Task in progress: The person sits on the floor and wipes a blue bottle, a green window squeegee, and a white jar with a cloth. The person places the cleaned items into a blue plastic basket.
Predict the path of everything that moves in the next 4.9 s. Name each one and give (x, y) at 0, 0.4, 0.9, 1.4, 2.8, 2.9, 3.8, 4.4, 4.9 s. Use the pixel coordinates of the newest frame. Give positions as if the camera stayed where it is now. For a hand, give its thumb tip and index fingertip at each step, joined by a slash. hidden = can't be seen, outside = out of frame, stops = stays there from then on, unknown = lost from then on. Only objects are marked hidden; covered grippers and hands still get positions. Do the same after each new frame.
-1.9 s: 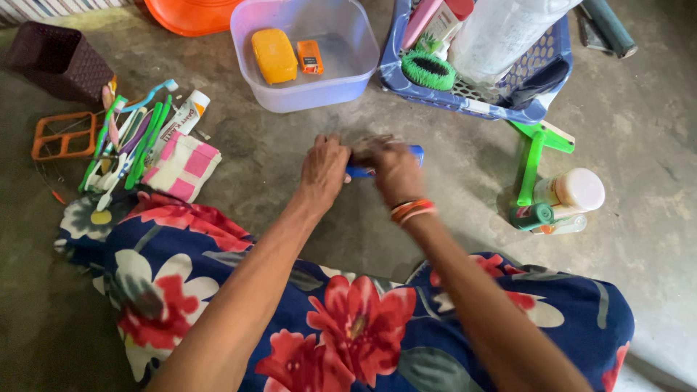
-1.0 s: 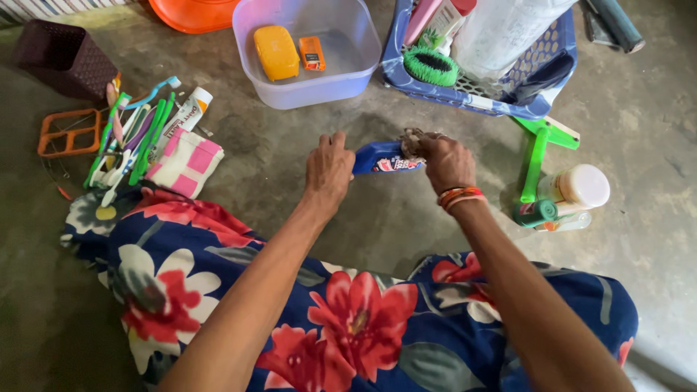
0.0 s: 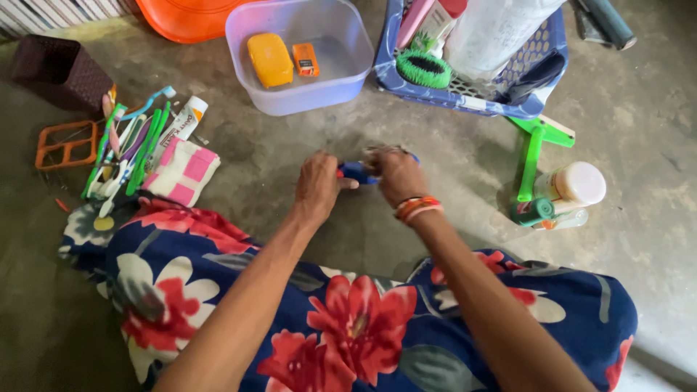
blue bottle with red cap: (377, 170) (373, 180) (391, 168) (388, 172) (390, 166) (395, 161) (391, 162) stops
brown patterned cloth: (382, 157) (382, 165) (379, 157) (411, 162) (414, 158) (419, 148) (377, 153) (380, 150) (382, 148)
left hand: (355, 185)/(338, 169) (350, 190)/(346, 165) (361, 192)/(347, 158) (352, 173)/(344, 164) (369, 176)/(352, 149) (361, 171)/(357, 144) (348, 164)/(348, 159) (347, 164)/(348, 160) (354, 171)/(349, 158)
right hand: (383, 164)/(373, 154) (391, 170)/(386, 166) (382, 170)/(374, 152) (413, 166)/(405, 153) (423, 166)/(415, 157) (422, 155)/(418, 152) (379, 161)/(368, 148) (384, 162)/(372, 148) (387, 162)/(373, 146)

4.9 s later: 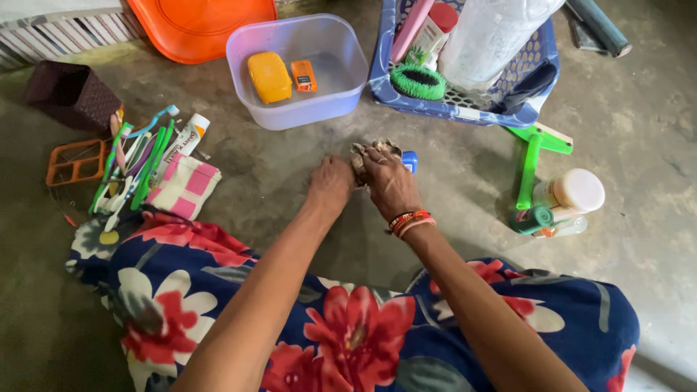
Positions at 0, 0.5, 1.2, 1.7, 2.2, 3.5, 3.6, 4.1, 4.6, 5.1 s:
brown patterned cloth: (374, 157) (377, 158) (390, 155) (386, 156) (391, 155) (391, 157) (380, 159) (381, 157) (377, 157) (384, 156)
left hand: (350, 180)/(344, 166) (351, 173)/(347, 164) (359, 184)/(350, 160) (359, 179)/(354, 160) (359, 183)/(353, 161) (360, 179)/(354, 160) stops
right hand: (379, 170)/(365, 155) (383, 169)/(371, 150) (400, 167)/(388, 152) (398, 162)/(382, 150) (399, 164)/(388, 153) (401, 167)/(385, 154) (393, 169)/(374, 154) (393, 167)/(376, 154) (384, 168)/(369, 154) (390, 170)/(376, 154)

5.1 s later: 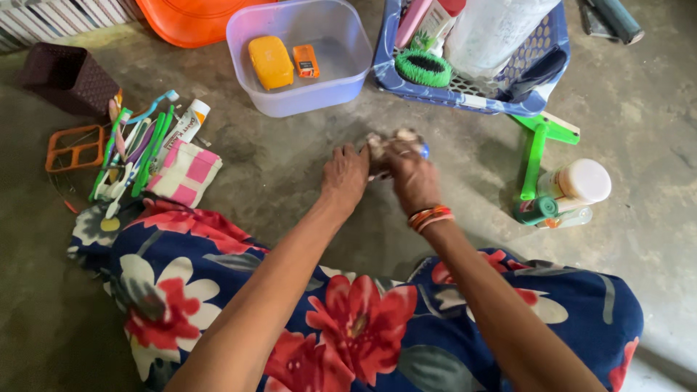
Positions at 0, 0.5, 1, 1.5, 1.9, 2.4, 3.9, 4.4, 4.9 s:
brown patterned cloth: (391, 149) (392, 145) (413, 148) (410, 147) (411, 147) (402, 146) (386, 150) (383, 154) (380, 155)
right hand: (397, 164)/(383, 148) (393, 156)/(383, 144) (410, 151)/(405, 145) (404, 149)/(399, 143) (404, 154)/(394, 141) (400, 154)/(390, 146) (379, 162)/(370, 150) (385, 157)/(377, 140) (384, 160)/(372, 143)

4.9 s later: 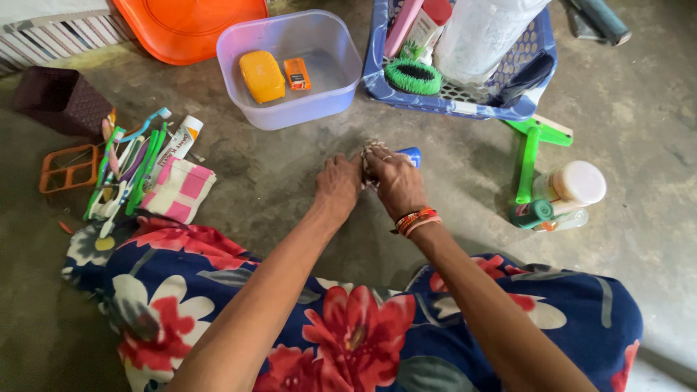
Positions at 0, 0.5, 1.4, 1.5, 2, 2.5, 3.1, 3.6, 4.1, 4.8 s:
blue bottle with red cap: (389, 163) (385, 165) (381, 172) (380, 175) (381, 177) (381, 174) (382, 177) (383, 176) stops
brown patterned cloth: (375, 161) (411, 154) (402, 167) (401, 169) (397, 168) (397, 164) (386, 165) (391, 164) (393, 165) (372, 167)
left hand: (356, 174)/(357, 155) (364, 184)/(353, 160) (365, 185)/(355, 168) (366, 189)/(354, 172) (364, 196)/(356, 162) (364, 199)/(357, 170) (365, 202)/(356, 172) (365, 202)/(357, 172) (366, 202)/(357, 172) (357, 197)/(358, 166)
right hand: (379, 166)/(366, 150) (416, 159)/(418, 142) (401, 173)/(395, 156) (405, 177)/(399, 162) (394, 182)/(393, 162) (403, 178)/(399, 158) (391, 174)/(383, 155) (397, 170)/(389, 149) (401, 180)/(396, 152) (369, 200)/(369, 164)

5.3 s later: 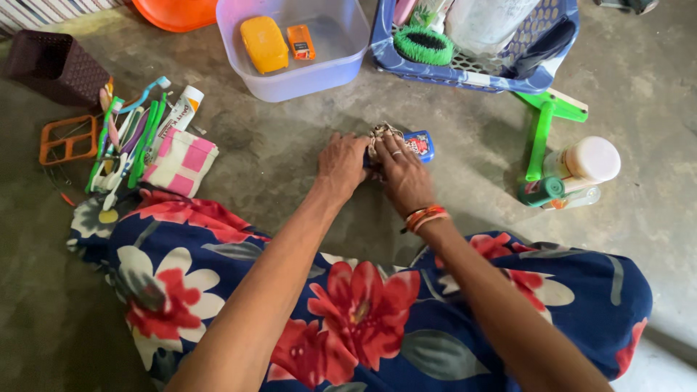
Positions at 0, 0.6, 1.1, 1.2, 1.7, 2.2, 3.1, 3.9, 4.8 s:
brown patterned cloth: (383, 143) (414, 140) (411, 138) (418, 134) (421, 137) (413, 140) (417, 141) (382, 151) (384, 150)
right hand: (384, 173)/(379, 140) (416, 157)/(411, 126) (414, 151)/(409, 125) (419, 144)/(416, 124) (426, 158)/(424, 128) (418, 158)/(414, 130) (426, 159)/(417, 135) (397, 176)/(378, 148) (386, 184)/(376, 148)

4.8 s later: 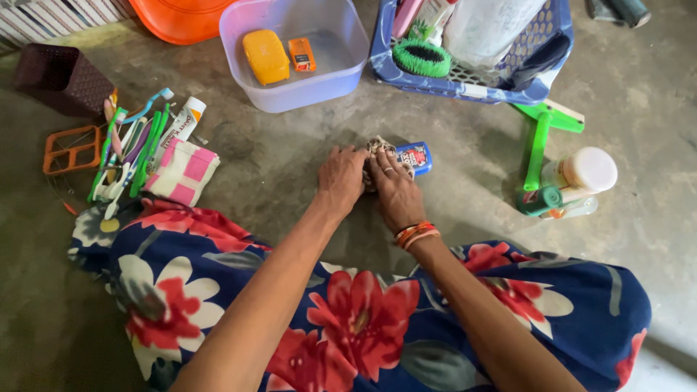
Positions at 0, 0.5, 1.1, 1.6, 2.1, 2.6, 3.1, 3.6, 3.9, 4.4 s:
blue bottle with red cap: (394, 162) (389, 165) (394, 166) (396, 157) (397, 156) (391, 155) (392, 162) (400, 154) (417, 150) (411, 116)
brown patterned cloth: (381, 160) (396, 155) (398, 160) (383, 154) (385, 155) (404, 152) (420, 161) (417, 145) (413, 178) (436, 145)
left hand: (362, 176)/(366, 154) (368, 188)/(360, 150) (378, 179)/(369, 137) (361, 163)/(364, 148) (362, 163)/(366, 146) (363, 169)/(361, 148) (362, 174)/(363, 156) (386, 169)/(392, 133) (419, 158)/(409, 63) (429, 141)/(400, 66)
right hand: (383, 193)/(373, 157) (401, 160)/(394, 141) (411, 162)/(398, 142) (390, 170)/(376, 145) (391, 169)/(379, 145) (407, 145)/(396, 131) (429, 154)/(415, 138) (420, 138)/(410, 143) (418, 145)/(400, 151) (453, 131)/(428, 135)

